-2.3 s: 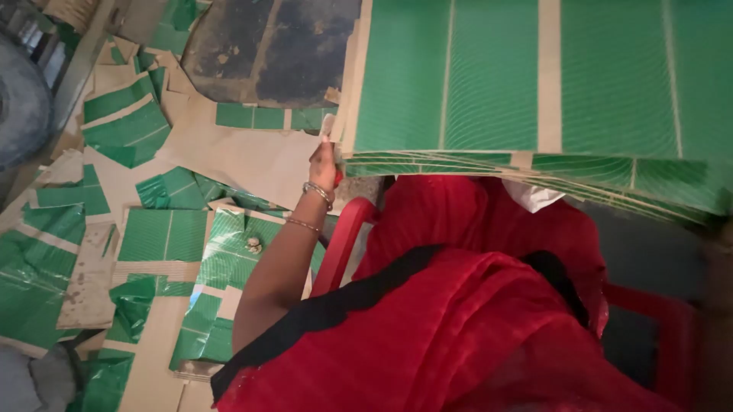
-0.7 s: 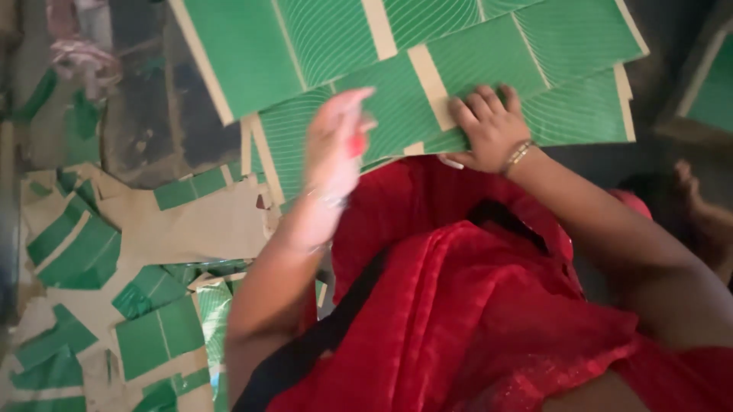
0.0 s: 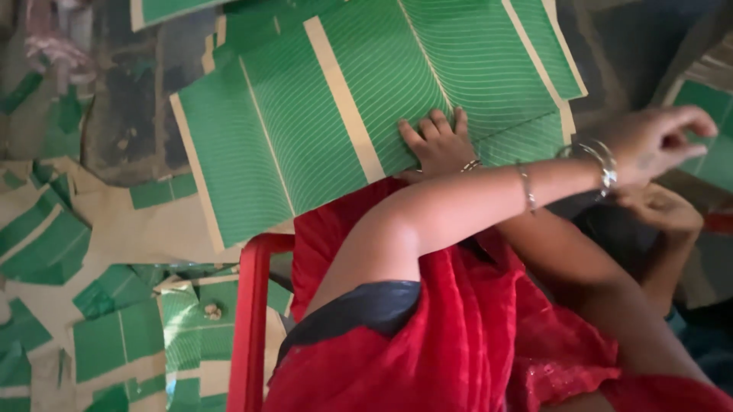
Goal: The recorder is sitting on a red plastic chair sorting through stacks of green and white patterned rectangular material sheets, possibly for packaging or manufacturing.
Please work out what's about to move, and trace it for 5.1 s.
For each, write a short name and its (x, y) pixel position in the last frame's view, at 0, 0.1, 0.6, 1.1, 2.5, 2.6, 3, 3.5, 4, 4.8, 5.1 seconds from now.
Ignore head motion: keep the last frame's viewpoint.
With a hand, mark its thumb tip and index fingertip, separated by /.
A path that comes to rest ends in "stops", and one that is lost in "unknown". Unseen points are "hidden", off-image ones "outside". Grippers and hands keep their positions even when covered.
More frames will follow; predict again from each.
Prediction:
stack of green leaf-patterned sheets: (372, 109) (367, 104) (354, 103) (365, 98) (394, 128) (405, 126) (416, 126) (429, 188) (408, 128) (402, 126) (408, 117)
left hand: (703, 152)/(714, 134) (702, 163)/(713, 146) (671, 190)/(691, 175) (313, 173)/(281, 128) (173, 161)/(214, 165) (164, 172)/(210, 165) (215, 151)/(241, 146) (307, 286)/(290, 229) (302, 263)/(289, 209) (247, 214)/(205, 194) (247, 197)/(217, 190)
right hand: (405, 180)/(404, 120) (401, 179)/(400, 119) (390, 170)/(391, 113) (408, 121)/(428, 78) (597, 54)/(592, 71) unknown

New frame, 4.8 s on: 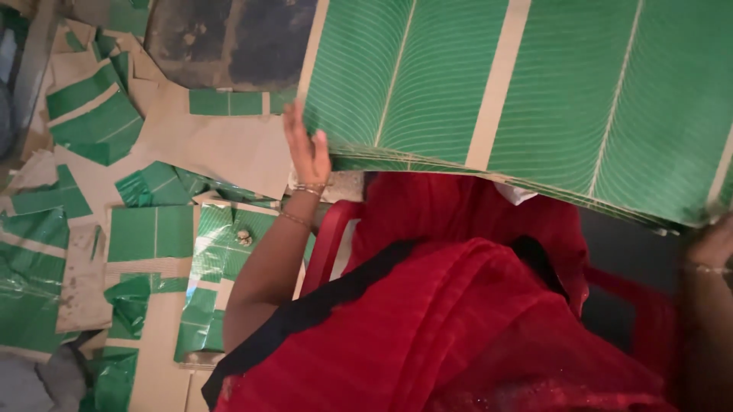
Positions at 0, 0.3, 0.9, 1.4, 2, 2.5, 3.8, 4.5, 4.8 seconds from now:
stack of green leaf-patterned sheets: (510, 97) (526, 89) (522, 71) (547, 71) (670, 152) hidden hidden hidden hidden
stack of green leaf-patterned sheets: hidden hidden hidden hidden (527, 23) (509, 91) (505, 86) (519, 62) (498, 55)
left hand: (337, 134)/(306, 103) (338, 119)/(313, 103) (304, 87)/(293, 79) (348, 86)/(343, 77) (339, 83)/(315, 82) (339, 109)/(333, 104) (311, 99)/(310, 102) (395, 105)/(374, 82) (337, 96)/(307, 94)

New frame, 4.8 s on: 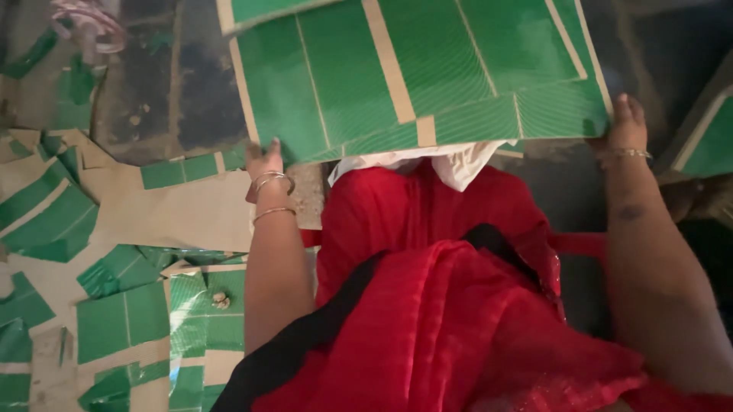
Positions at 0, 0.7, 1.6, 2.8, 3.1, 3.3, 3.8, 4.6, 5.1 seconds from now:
stack of green leaf-patterned sheets: (412, 74) (434, 97) (429, 83) (431, 106) (423, 92) (419, 76) (421, 87) (427, 84) (429, 99)
left hand: (276, 138)/(247, 142) (252, 141)/(262, 147) (254, 151)/(260, 152) (268, 148)/(262, 144) (248, 149)/(235, 152) (258, 152)/(251, 149) (258, 152)/(256, 154) (262, 150)/(259, 144) (264, 147)/(259, 142)
right hand: (625, 97)/(623, 94) (624, 105)/(621, 97) (632, 111)/(630, 101) (631, 108)/(633, 98) (637, 104)/(634, 100) (626, 106)/(626, 98) (644, 103)/(632, 110) (630, 108)/(629, 97) (639, 100)/(629, 98)

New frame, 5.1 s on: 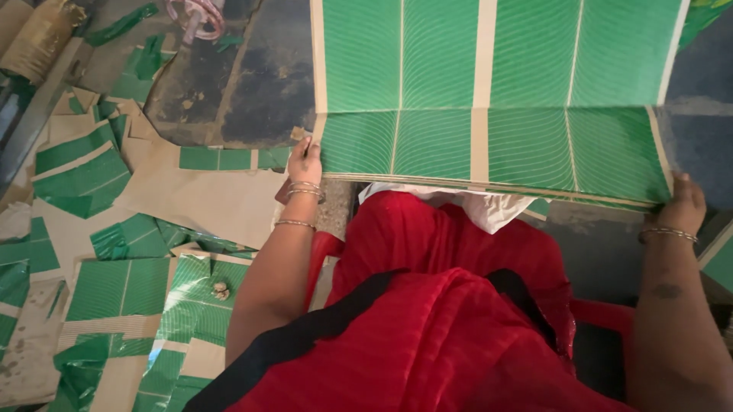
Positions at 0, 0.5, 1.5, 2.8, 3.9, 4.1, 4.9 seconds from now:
stack of green leaf-patterned sheets: (481, 132) (483, 113) (491, 108) (481, 106) (505, 132) (496, 133) (492, 126)
left hand: (315, 143)/(311, 137) (313, 142)/(311, 135) (318, 143)/(314, 136) (305, 138)/(301, 134) (313, 127)/(299, 113) (318, 141)/(310, 145) (317, 140)/(310, 136)
right hand: (685, 174)/(675, 172) (684, 180)/(685, 169) (686, 184)/(690, 171) (680, 175)/(679, 166) (693, 187)/(691, 171) (704, 186)/(689, 186) (692, 190)/(690, 187)

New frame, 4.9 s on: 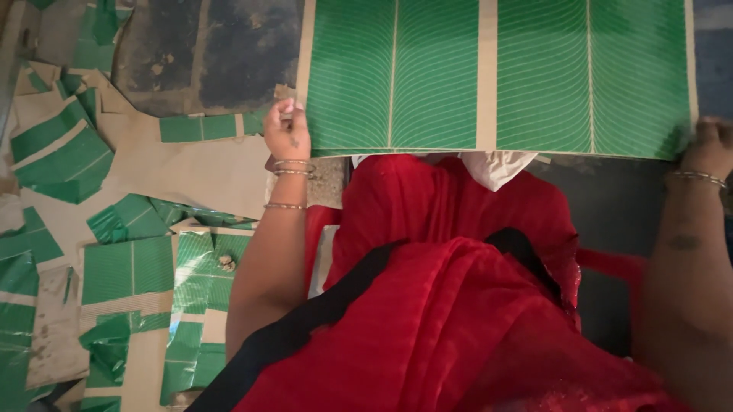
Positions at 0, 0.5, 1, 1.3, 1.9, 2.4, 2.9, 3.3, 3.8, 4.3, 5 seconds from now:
stack of green leaf-patterned sheets: (488, 71) (485, 88) (486, 83) (483, 92) (485, 70) (481, 73) (485, 73) (483, 89) (481, 74) (487, 76) (483, 65)
left hand: (298, 106)/(290, 102) (271, 115)/(286, 107) (293, 111)/(294, 110) (257, 111)/(267, 102) (292, 104)/(294, 102) (283, 102)/(288, 108) (297, 111)/(289, 102) (278, 109)/(266, 108) (295, 111)/(282, 95) (308, 105)/(291, 95) (288, 104)/(286, 97)
right hand: (709, 121)/(707, 118) (731, 117)/(708, 122) (706, 121)/(701, 117) (731, 112)/(713, 112) (696, 115)/(684, 114) (692, 111)/(685, 110) (716, 121)/(712, 119) (710, 124)/(709, 121) (696, 126)/(702, 112) (709, 112)/(710, 105) (708, 119)/(710, 110)

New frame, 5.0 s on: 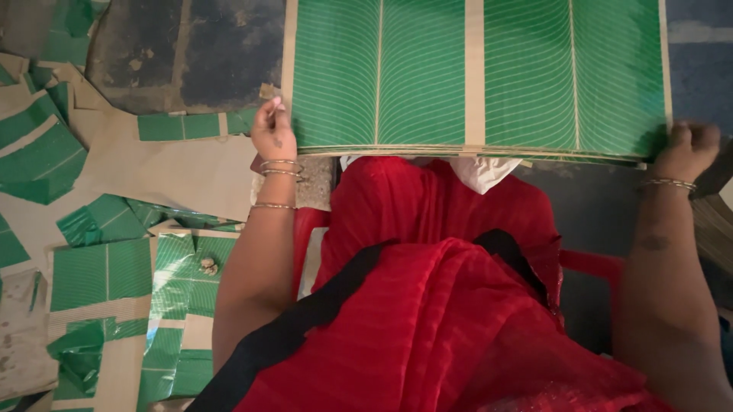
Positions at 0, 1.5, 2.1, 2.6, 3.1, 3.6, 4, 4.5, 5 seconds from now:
stack of green leaf-patterned sheets: (474, 73) (473, 94) (473, 69) (473, 79) (471, 68) (471, 78) (472, 68) (468, 87) (470, 70)
left hand: (280, 106)/(278, 98) (270, 102)/(276, 111) (240, 113)/(274, 92) (266, 110)/(255, 81) (254, 109)/(277, 87) (237, 110)/(230, 87) (260, 106)/(272, 102) (250, 109)/(236, 87) (255, 110)/(270, 95)
right hand: (679, 131)/(681, 123) (692, 119)/(698, 117) (703, 118)/(697, 124) (696, 113)/(687, 117) (697, 113)/(683, 118) (695, 119)/(679, 120) (682, 128)/(682, 113) (722, 114)/(694, 119) (676, 127)/(678, 115)

